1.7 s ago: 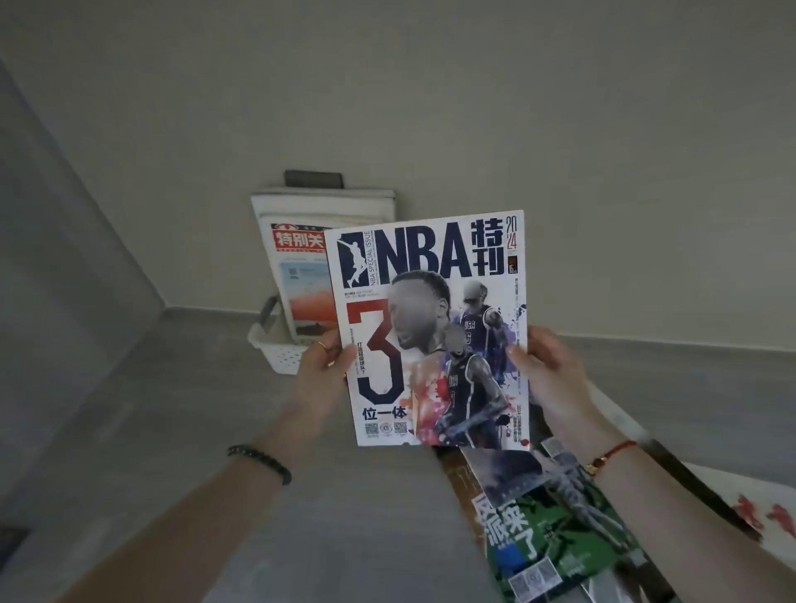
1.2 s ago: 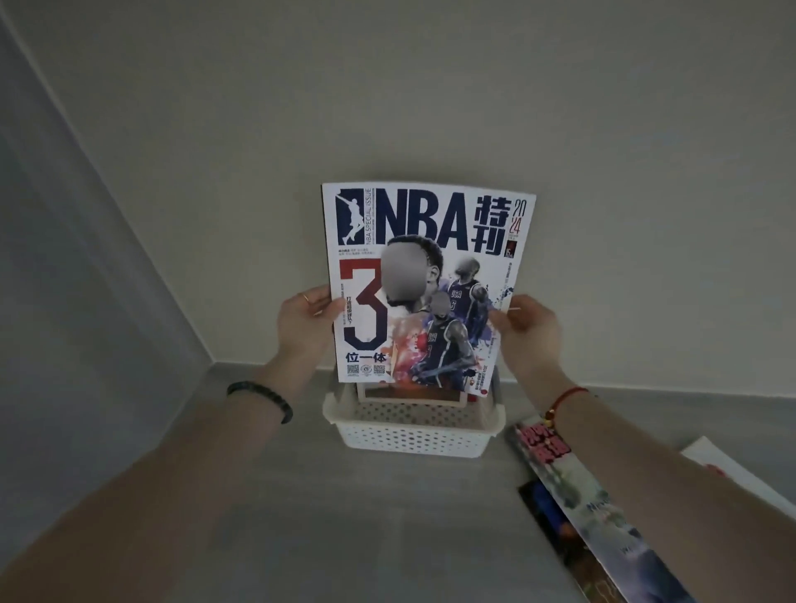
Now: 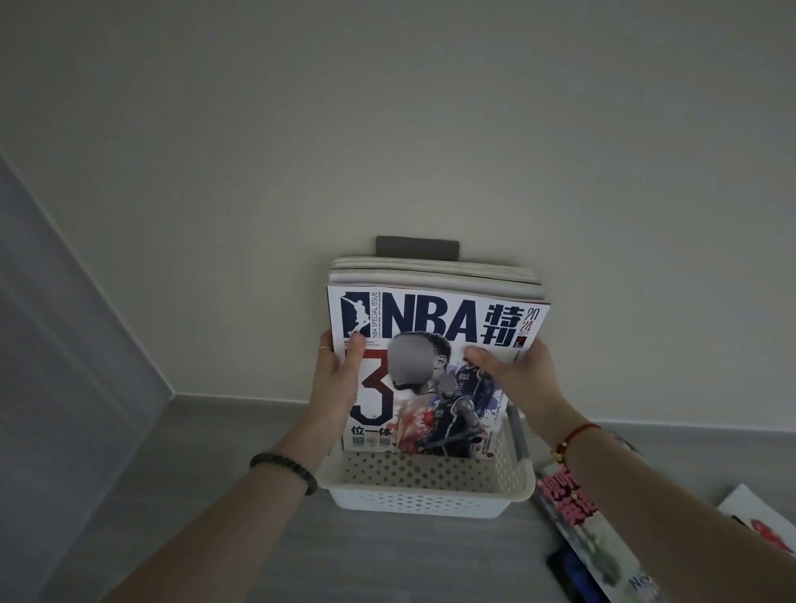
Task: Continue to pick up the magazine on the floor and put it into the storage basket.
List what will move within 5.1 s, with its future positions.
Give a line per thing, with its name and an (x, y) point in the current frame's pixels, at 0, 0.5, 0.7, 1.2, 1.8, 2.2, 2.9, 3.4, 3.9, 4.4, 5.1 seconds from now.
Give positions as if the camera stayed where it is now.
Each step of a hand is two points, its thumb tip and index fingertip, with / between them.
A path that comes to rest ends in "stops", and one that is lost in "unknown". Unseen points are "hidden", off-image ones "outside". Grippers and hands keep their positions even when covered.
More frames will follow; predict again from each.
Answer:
white NBA magazine: (430, 375) (429, 372) (438, 300) stops
magazine with pink title and woman in blue: (597, 541) (597, 541) (597, 541) (597, 541) (678, 582) (732, 537) (434, 355) (425, 383) (418, 386) stops
dark NBA magazine with green court: (575, 578) (575, 578) (575, 578) (575, 578) (575, 578) (575, 578) (575, 578) (575, 578) (575, 578) (575, 578) outside
left hand: (358, 329)/(355, 320) (353, 328)/(349, 325) (349, 357)/(328, 348) (590, 531)/(566, 526) outside/(640, 591) (703, 593)/(712, 548) (351, 361)/(345, 354) (355, 380)/(340, 375) (438, 422)/(419, 424) outside outside
right hand: (463, 351)/(484, 331) (471, 350)/(497, 321) (556, 373)/(579, 340) outside outside/(774, 597) outside/(764, 514) (504, 357)/(518, 384) (484, 375)/(495, 379) (653, 412)/(649, 401) outside outside

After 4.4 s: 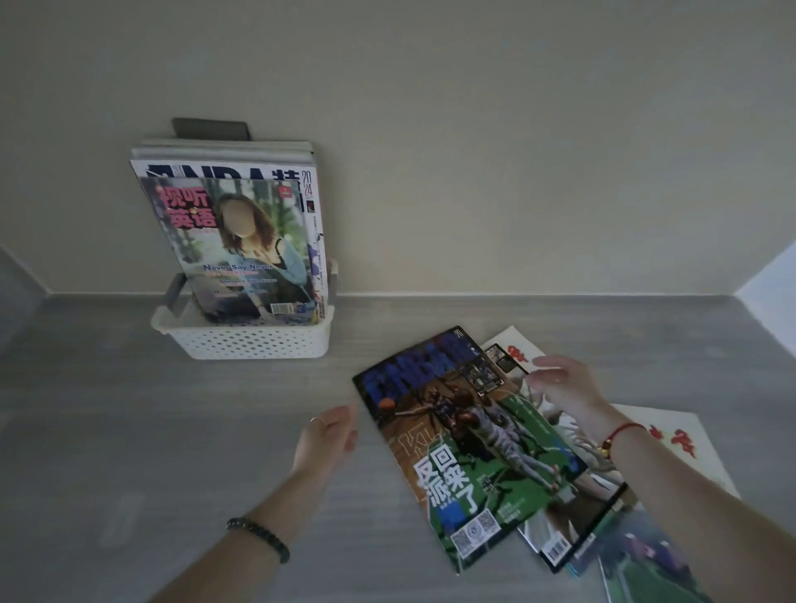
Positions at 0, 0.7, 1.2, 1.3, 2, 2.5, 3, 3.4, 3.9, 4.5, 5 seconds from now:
dark NBA magazine with green court: (463, 438) (462, 444) (423, 363) (394, 331) (250, 224) (271, 261) (263, 265) (262, 260) (255, 252) (244, 251) (244, 251)
black-bordered magazine with girl and reaching hands: (570, 497) (570, 497) (570, 497) (570, 497) (570, 497) (570, 497) (570, 497) (570, 497) (570, 497) (570, 497) (526, 450)
left hand: (353, 406)/(356, 421) (423, 447)/(419, 438) (366, 383)/(366, 343) (324, 349)/(327, 319) (163, 234)/(150, 224) (189, 255)/(170, 229) (193, 213)/(186, 203) (183, 203)/(186, 195) (165, 151)/(168, 162) (308, 304)/(309, 306) (490, 446)/(486, 459)
right hand: (524, 380)/(527, 363) (510, 444)/(519, 413) (485, 356)/(477, 349) (458, 326)/(452, 319) (300, 229)/(291, 217) (310, 247)/(321, 237) (272, 233)/(285, 213) (269, 222)/(280, 199) (297, 139)/(310, 166) (504, 349)/(509, 336) (566, 447)/(575, 409)

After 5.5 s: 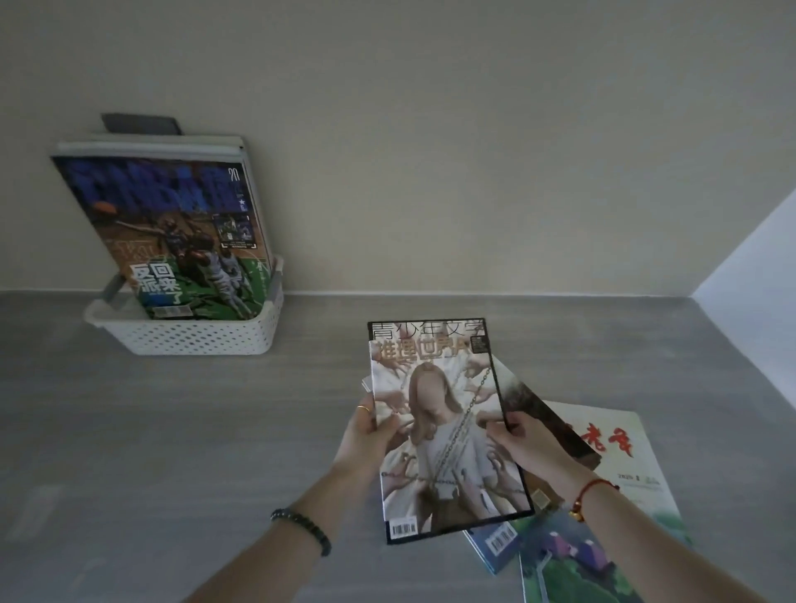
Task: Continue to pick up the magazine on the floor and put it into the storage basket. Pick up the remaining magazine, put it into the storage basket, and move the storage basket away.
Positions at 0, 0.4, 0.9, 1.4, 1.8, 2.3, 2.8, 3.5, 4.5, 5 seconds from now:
black-bordered magazine with girl and reaching hands: (445, 425) (332, 324) (133, 194) (184, 255) (184, 256) (180, 254) (180, 254) (180, 254) (180, 254) hidden
white magazine with red calligraphy and autumn landscape: (535, 416) (535, 416) (535, 416) (535, 416) (535, 416) (535, 416) (473, 434) (478, 433) (136, 173) (168, 244)
left hand: (397, 419)/(403, 409) (274, 327)/(280, 318) (66, 192)/(76, 188) (136, 252)/(125, 250) (134, 252)/(108, 255) (245, 303)/(243, 312) (404, 397)/(389, 410) (445, 439)/(439, 420) (43, 187)/(66, 180) (107, 247)/(97, 242)
right hand: (486, 424)/(493, 442) (390, 325)/(386, 326) (224, 210)/(197, 207) (245, 256)/(246, 254) (246, 261)/(248, 263) (366, 295)/(366, 286) (510, 391)/(518, 376) (513, 441)/(534, 406) (234, 196)/(231, 193) (248, 245)/(246, 247)

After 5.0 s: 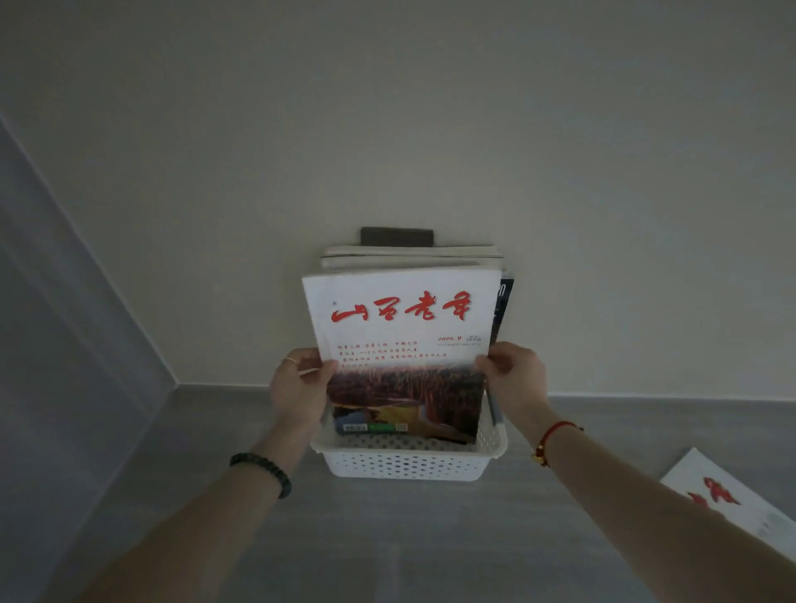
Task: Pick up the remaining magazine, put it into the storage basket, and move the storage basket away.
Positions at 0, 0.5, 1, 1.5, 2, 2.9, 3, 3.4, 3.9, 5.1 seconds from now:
white magazine with red calligraphy and green landscape: (728, 504) (728, 504) (728, 504) (728, 504) outside (553, 407) (494, 350) (401, 314) (416, 366) (354, 337)
left hand: (335, 361)/(325, 357) (350, 347)/(341, 324) (367, 398)/(352, 380) (647, 561)/(635, 557) outside (497, 451)/(504, 426) (424, 389)/(438, 377) (327, 335)/(320, 321) (354, 353)/(339, 325) outside
right hand: (480, 358)/(476, 360) (458, 343)/(486, 310) (599, 394)/(619, 345) outside outside (677, 437)/(686, 439) (617, 386)/(626, 390) (489, 337)/(487, 338) (459, 356)/(500, 320) outside

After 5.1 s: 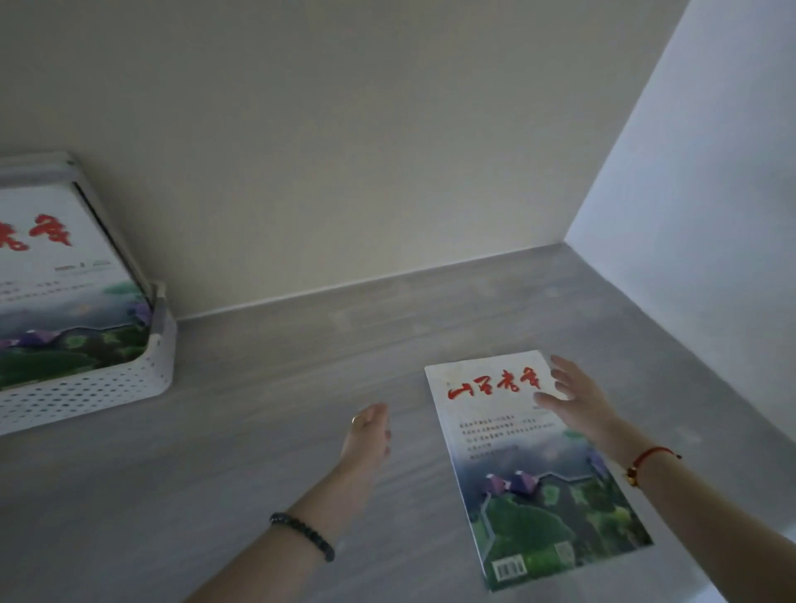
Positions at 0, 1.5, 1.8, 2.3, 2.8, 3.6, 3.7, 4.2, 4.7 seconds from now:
white magazine with red calligraphy and green landscape: (529, 458) (160, 293) outside outside outside outside outside outside outside
bunch of magazines with red sunset front cover: (37, 164) (37, 164) (37, 164) (37, 164) (37, 164) (37, 164) (37, 164) outside outside
left hand: (383, 407)/(388, 418) (57, 306)/(65, 286) outside outside outside outside outside outside outside
right hand: (530, 396)/(546, 359) (267, 272)/(264, 262) (65, 207)/(54, 196) (99, 273)/(91, 264) (34, 268)/(57, 243) outside/(41, 170) (6, 144)/(32, 158) (15, 261)/(33, 231) (6, 248)/(36, 226)

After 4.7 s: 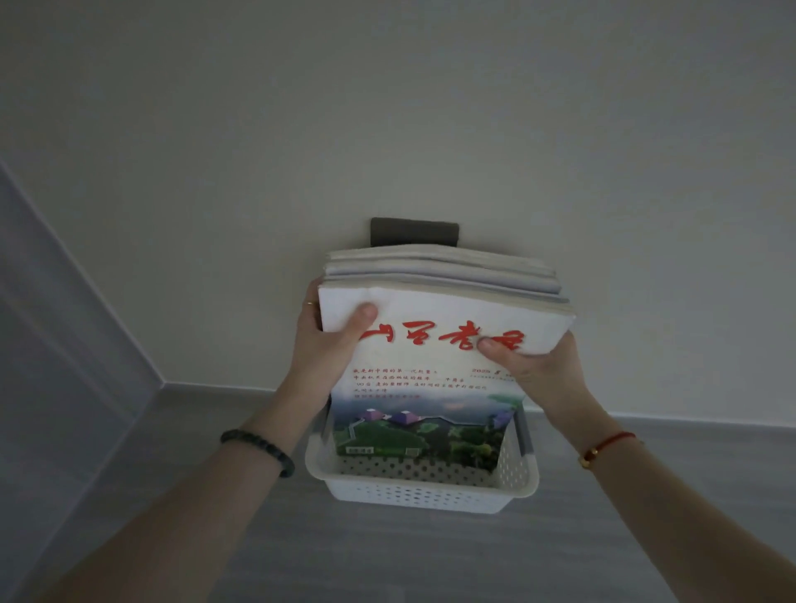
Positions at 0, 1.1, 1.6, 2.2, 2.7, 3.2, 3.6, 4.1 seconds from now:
white magazine with red calligraphy and green landscape: (430, 379) (387, 478) outside outside outside hidden hidden hidden
white perforated storage basket: (420, 490) outside outside outside outside outside stops
bunch of magazines with red sunset front cover: (439, 260) (378, 324) outside hidden hidden hidden hidden hidden
left hand: (369, 302)/(346, 287) outside/(295, 566) outside outside unknown
right hand: (477, 349)/(487, 322) (445, 459)/(447, 406) outside outside outside outside outside outside

